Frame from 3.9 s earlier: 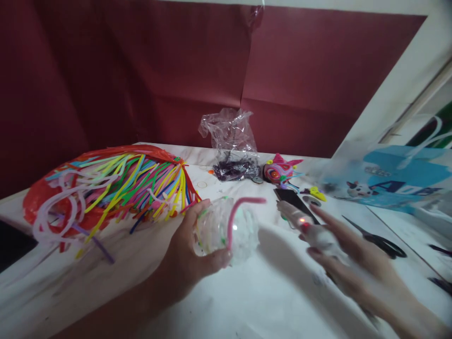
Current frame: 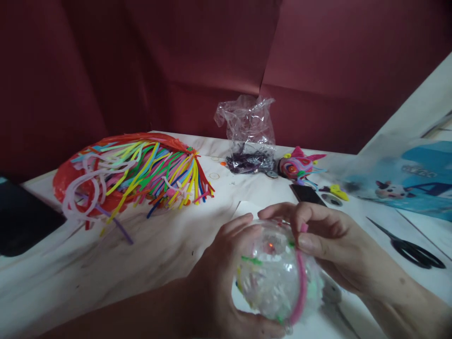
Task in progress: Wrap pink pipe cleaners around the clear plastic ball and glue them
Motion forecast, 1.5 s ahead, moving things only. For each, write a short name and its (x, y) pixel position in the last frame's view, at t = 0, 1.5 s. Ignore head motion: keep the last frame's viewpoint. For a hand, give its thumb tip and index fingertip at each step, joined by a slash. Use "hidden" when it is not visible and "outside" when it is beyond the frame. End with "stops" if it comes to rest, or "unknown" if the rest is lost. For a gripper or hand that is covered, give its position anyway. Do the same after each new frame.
clear plastic ball: (275, 273) (259, 264)
pink pipe cleaner: (302, 273) (274, 274)
left hand: outside/(260, 233) (274, 298)/(249, 227)
right hand: (292, 238)/(299, 240) (272, 255)/(283, 270)

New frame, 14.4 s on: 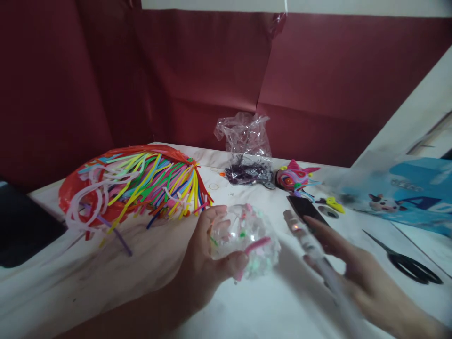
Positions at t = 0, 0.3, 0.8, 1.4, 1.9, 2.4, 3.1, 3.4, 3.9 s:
clear plastic ball: (242, 241) (243, 246) (256, 263) (259, 268) (259, 273) (260, 272) (262, 276) stops
pink pipe cleaner: (256, 246) (262, 254) (282, 286) (280, 285) (283, 277) (284, 289) (283, 281) (282, 276) (281, 274)
white hot glue gun: hidden (286, 276) hidden hidden hidden (308, 298) hidden hidden hidden
left hand: (251, 255)/(229, 213) (251, 265)/(228, 216) (275, 299)/(253, 235) (282, 312)/(259, 239) (287, 329)/(259, 244) (282, 321)/(260, 243) (277, 316)/(261, 245) (272, 314)/(258, 245) (267, 310)/(257, 245)

